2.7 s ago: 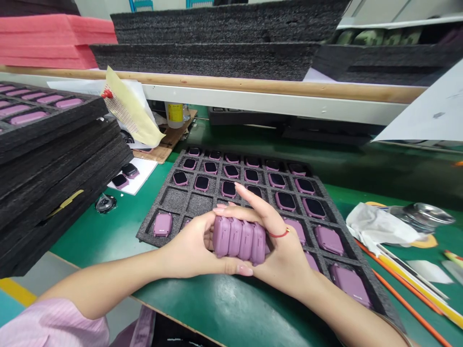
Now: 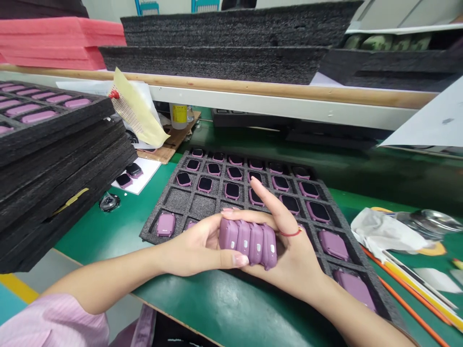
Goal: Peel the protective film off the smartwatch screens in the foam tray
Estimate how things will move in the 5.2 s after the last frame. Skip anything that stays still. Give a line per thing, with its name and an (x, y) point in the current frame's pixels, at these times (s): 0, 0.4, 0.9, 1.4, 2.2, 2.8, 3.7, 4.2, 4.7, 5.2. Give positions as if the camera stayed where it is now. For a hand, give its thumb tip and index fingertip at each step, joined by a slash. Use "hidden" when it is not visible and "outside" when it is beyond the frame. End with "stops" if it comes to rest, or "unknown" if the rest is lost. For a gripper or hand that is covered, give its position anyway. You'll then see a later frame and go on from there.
purple smartwatch: (269, 247) (269, 245) (267, 247) (255, 253) (251, 254) (254, 257) (236, 230) (235, 235) (232, 244) (235, 242)
purple smartwatch: (256, 243) (256, 241) (253, 243) (242, 243) (238, 251) (242, 254) (222, 231) (216, 235) (210, 243) (213, 241)
purple smartwatch: (243, 239) (243, 238) (241, 239) (231, 239) (225, 252) (230, 254) (212, 231) (207, 233) (202, 237) (204, 237)
purple smartwatch: (229, 236) (229, 237) (228, 233) (219, 237) (213, 252) (217, 255) (204, 228) (201, 228) (197, 232) (197, 231)
left hand: (252, 261)/(259, 230) (256, 284)/(260, 231) (248, 244)/(251, 232) (255, 257)/(246, 226) (255, 278)/(253, 238) (254, 273)/(255, 237) (226, 215)/(244, 224) (219, 215)/(246, 223) (216, 220)/(255, 247) (221, 222)/(245, 224)
right hand: (225, 253)/(253, 178) (227, 251)/(252, 177) (226, 252)/(250, 183) (221, 253)/(245, 193) (267, 214)/(243, 186) (244, 237)/(223, 200) (239, 243)/(247, 242) (262, 232)/(274, 212) (225, 262)/(233, 221) (281, 275)/(252, 266)

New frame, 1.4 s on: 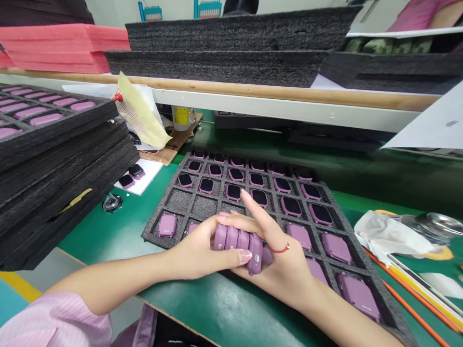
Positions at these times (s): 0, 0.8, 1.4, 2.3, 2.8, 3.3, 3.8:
purple smartwatch: (255, 254) (252, 255) (255, 258) (237, 231) (236, 236) (232, 244) (235, 242)
purple smartwatch: (243, 244) (239, 251) (243, 255) (223, 232) (217, 236) (211, 243) (214, 242)
purple smartwatch: (231, 240) (226, 252) (231, 254) (213, 232) (209, 234) (203, 237) (205, 238)
purple smartwatch: (220, 238) (214, 252) (218, 255) (205, 228) (202, 228) (198, 232) (198, 232)
left hand: (256, 258)/(247, 227) (256, 279)/(254, 239) (255, 274)/(256, 238) (227, 216)/(245, 225) (220, 216)/(247, 224) (217, 220)/(256, 248) (222, 222)/(246, 225)
right hand: (222, 253)/(245, 194) (268, 215)/(244, 188) (245, 237)/(224, 201) (240, 244)/(248, 243) (262, 232)/(274, 213) (226, 262)/(234, 221) (282, 276)/(252, 266)

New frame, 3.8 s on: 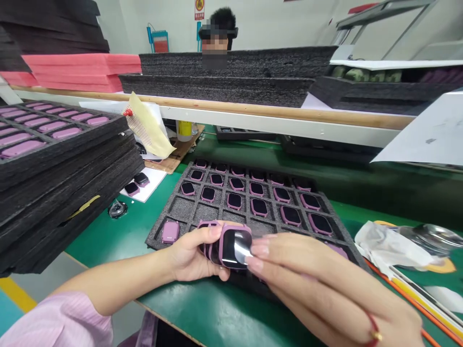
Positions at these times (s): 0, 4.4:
purple smartwatch: (236, 247) (266, 233)
purple smartwatch: (216, 246) (225, 233)
right hand: (278, 277)/(250, 266) (219, 255)/(232, 240)

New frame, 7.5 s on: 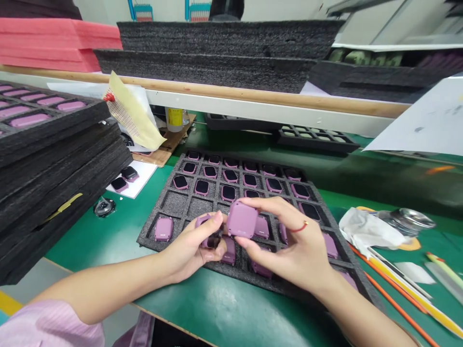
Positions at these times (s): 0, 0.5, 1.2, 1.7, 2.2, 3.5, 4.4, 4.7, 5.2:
purple smartwatch: (242, 220) (240, 238) (235, 208) (225, 214) stops
purple smartwatch: (211, 232) (211, 233) (223, 246) (224, 239) (225, 241) (222, 240) (227, 234) (206, 207) (197, 209)
purple smartwatch: (202, 227) (199, 229) (214, 240) (207, 243) (207, 243) (204, 234) (207, 240) (223, 277) (226, 245)
left hand: (227, 212)/(231, 227) (237, 230)/(222, 232) (258, 257)/(242, 244) (226, 209)/(235, 240) (222, 210)/(244, 236) (221, 213)/(232, 241) (224, 208)/(238, 234) (239, 235)/(241, 294) (226, 212)/(244, 244)
right hand: (242, 229)/(242, 203) (239, 231)/(227, 218) (233, 216)/(233, 196) (220, 261)/(229, 243) (264, 223)/(267, 222) (229, 260)/(222, 242) (231, 241)/(228, 210) (205, 215)/(207, 199) (222, 266)/(231, 241)

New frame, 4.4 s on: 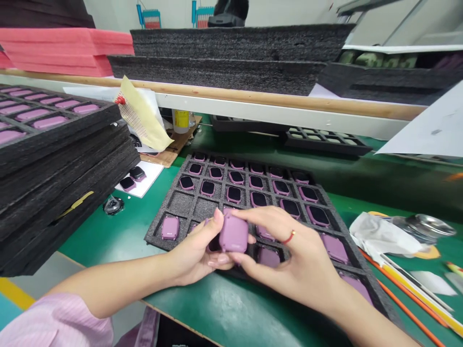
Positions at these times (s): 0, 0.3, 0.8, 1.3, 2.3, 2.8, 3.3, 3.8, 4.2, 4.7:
purple smartwatch: (234, 233) (212, 208) (203, 208) stops
purple smartwatch: (214, 239) (230, 276) (232, 244) (232, 238) (233, 240) (235, 244) (235, 243) (234, 244) (234, 245) (227, 231)
clear protective film: hidden hidden (233, 245) (264, 223) (236, 247) (236, 242) (241, 246) (297, 181) (263, 201) (229, 232)
left hand: (231, 208)/(245, 234) (247, 235)/(247, 293) (233, 212)/(251, 244) (230, 205)/(248, 237) (226, 206)/(248, 237) (228, 212)/(247, 240) (227, 209)/(251, 239) (229, 211)/(251, 238) (228, 209)/(251, 240) (224, 202)/(245, 227)
right hand: (238, 241)/(235, 211) (211, 215)/(213, 200) (228, 265)/(238, 241) (265, 219)/(267, 227) (265, 269)/(246, 259) (255, 273)/(236, 257) (260, 249)/(256, 251) (272, 232)/(264, 221) (270, 235)/(263, 225) (237, 279)/(235, 264)

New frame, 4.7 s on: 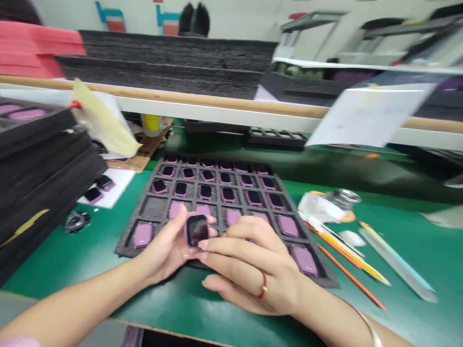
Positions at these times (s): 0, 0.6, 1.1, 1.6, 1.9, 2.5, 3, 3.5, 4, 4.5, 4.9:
purple smartwatch: (197, 229) (205, 239) (212, 242) (210, 242) (213, 241) (214, 243) (216, 251) (210, 249) (206, 238) stops
yellow and white toothbrush: (354, 257) (346, 247) (303, 237) (244, 265) (282, 263) (285, 257) (303, 260) (327, 265) stops
clear protective film: (198, 230) (206, 240) hidden hidden hidden hidden (221, 257) (212, 250) (208, 239) (211, 239) hidden
left hand: (190, 203)/(214, 223) (219, 231)/(221, 232) (227, 248)/(229, 232) (222, 242)/(226, 232) (225, 248)/(230, 235) (224, 250)/(230, 239) (229, 254)/(238, 247) (208, 221)/(231, 243) (203, 212)/(229, 232) (204, 219)/(216, 234) (201, 210)/(213, 234)
right hand: (205, 273)/(203, 260) (327, 236)/(333, 237) (304, 243)/(289, 232) (269, 269)/(255, 241) (284, 269)/(272, 244) (282, 277)/(268, 242) unknown

